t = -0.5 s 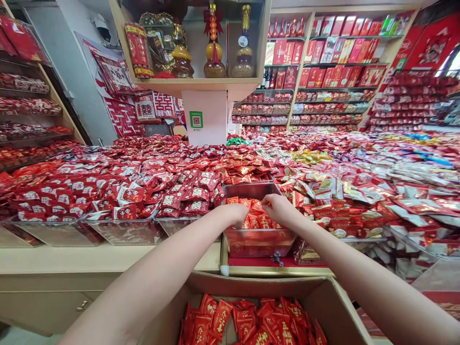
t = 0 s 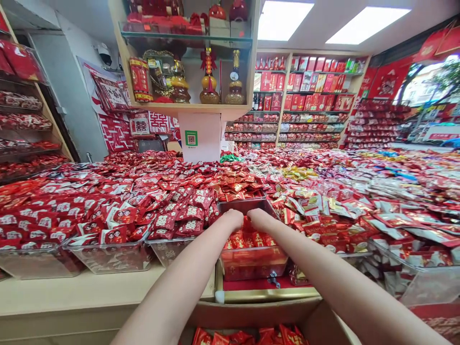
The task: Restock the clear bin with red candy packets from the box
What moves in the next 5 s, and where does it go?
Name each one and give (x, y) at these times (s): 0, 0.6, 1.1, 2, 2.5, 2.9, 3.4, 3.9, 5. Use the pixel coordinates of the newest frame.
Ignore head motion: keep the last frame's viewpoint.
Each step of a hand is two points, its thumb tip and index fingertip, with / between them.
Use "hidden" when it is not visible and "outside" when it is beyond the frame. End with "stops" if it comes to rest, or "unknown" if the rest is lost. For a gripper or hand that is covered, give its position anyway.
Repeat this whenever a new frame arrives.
red candy packet with gold lettering: hidden hidden hidden hidden (246, 332) (245, 328) (247, 213) (228, 223) (229, 224)
left hand: (247, 224)/(246, 221) (244, 228)/(243, 224) (245, 227)/(243, 221) (215, 302)/(222, 290) outside/(247, 296) (249, 338)/(241, 288) (234, 330)/(231, 284) (235, 341)/(246, 307) (236, 342)/(248, 312)
right hand: (254, 220)/(250, 221) (252, 223)/(250, 222) (252, 224)/(250, 221) outside (245, 335)/(247, 338) (251, 320)/(256, 332) (246, 213)/(250, 218) (227, 219)/(231, 213) (239, 219)/(238, 218)

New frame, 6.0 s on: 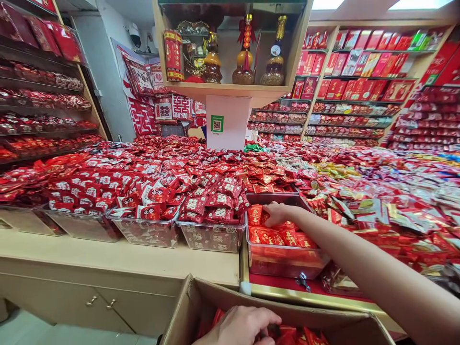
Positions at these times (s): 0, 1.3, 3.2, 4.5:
left hand: outside/(282, 322) outside/(282, 338) outside outside
right hand: (266, 226)/(263, 214) (266, 224)/(261, 218) (253, 210)/(257, 212) (282, 210)/(280, 211)

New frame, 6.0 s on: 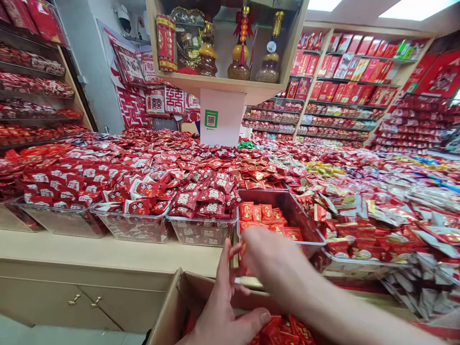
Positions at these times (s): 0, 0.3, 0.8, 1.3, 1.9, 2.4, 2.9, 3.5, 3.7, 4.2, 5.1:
red candy packet with gold lettering: (241, 257) (233, 277) (225, 272) (232, 278) (232, 276) (278, 213) (277, 213) (275, 213) hidden hidden hidden
left hand: (260, 304)/(226, 244) (243, 282)/(237, 251) (235, 276)/(237, 252) (239, 275)/(242, 258) (227, 264)/(246, 261) (231, 267)/(247, 280) (239, 271)/(251, 289) (241, 273)/(250, 290) (241, 272)/(251, 289) (242, 275)/(250, 291) (246, 280)/(253, 297)
right hand: (250, 246)/(247, 248) (250, 233)/(246, 235) unknown

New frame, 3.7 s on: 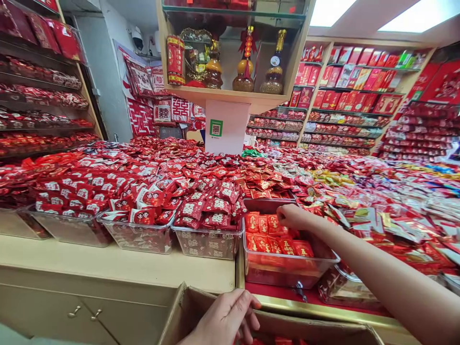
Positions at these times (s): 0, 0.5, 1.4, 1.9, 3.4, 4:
left hand: (250, 290)/(259, 309) (251, 292)/(259, 311) (255, 298)/(262, 319) (256, 310)/(262, 325) (257, 315)/(260, 328) (256, 317)/(259, 327)
right hand: (281, 223)/(279, 223) (258, 221)/(255, 218) (257, 229)/(252, 215) (252, 220)/(249, 218) (275, 229)/(273, 222) (272, 223)/(273, 220)

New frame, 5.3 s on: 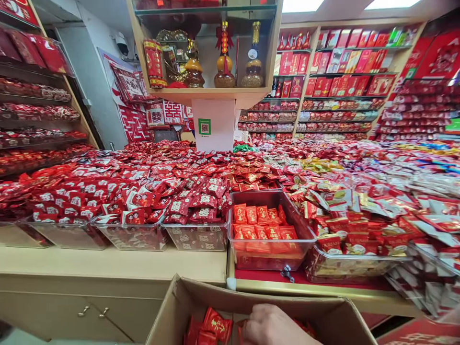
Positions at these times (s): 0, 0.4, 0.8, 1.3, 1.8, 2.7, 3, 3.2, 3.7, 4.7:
red candy packet with gold lettering: hidden (254, 319) (259, 318) (253, 297) (251, 296) (264, 198) (266, 217) stops
right hand: (243, 343)/outside (259, 310)/(256, 309) (267, 291)/(261, 290) (267, 300)/(259, 283) (261, 294)/(259, 295) (264, 191)/(262, 194) (265, 209)/(263, 212) (272, 217)/(270, 220) (283, 227)/(284, 231) (281, 198)/(279, 201)

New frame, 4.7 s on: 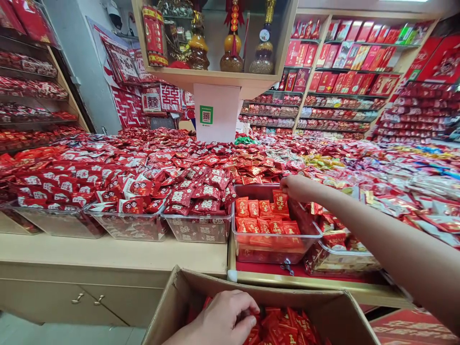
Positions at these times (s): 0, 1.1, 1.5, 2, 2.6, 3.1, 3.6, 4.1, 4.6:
red candy packet with gold lettering: (280, 201) (303, 318) hidden hidden hidden hidden hidden hidden hidden
red candy packet with gold lettering: hidden hidden hidden (278, 334) (272, 314) (271, 302) (286, 321) hidden hidden
left hand: (252, 320)/(260, 319) outside/(267, 334) outside/(260, 343) (280, 344)/(276, 320) (268, 298)/(263, 283) (276, 307)/(267, 286) outside outside (283, 318)/(282, 317)
right hand: (286, 191)/(283, 194) (305, 289)/(306, 301) (318, 337)/outside outside/(277, 327) (279, 321)/(273, 321) (280, 313)/(268, 307) (303, 334)/(294, 323) unknown

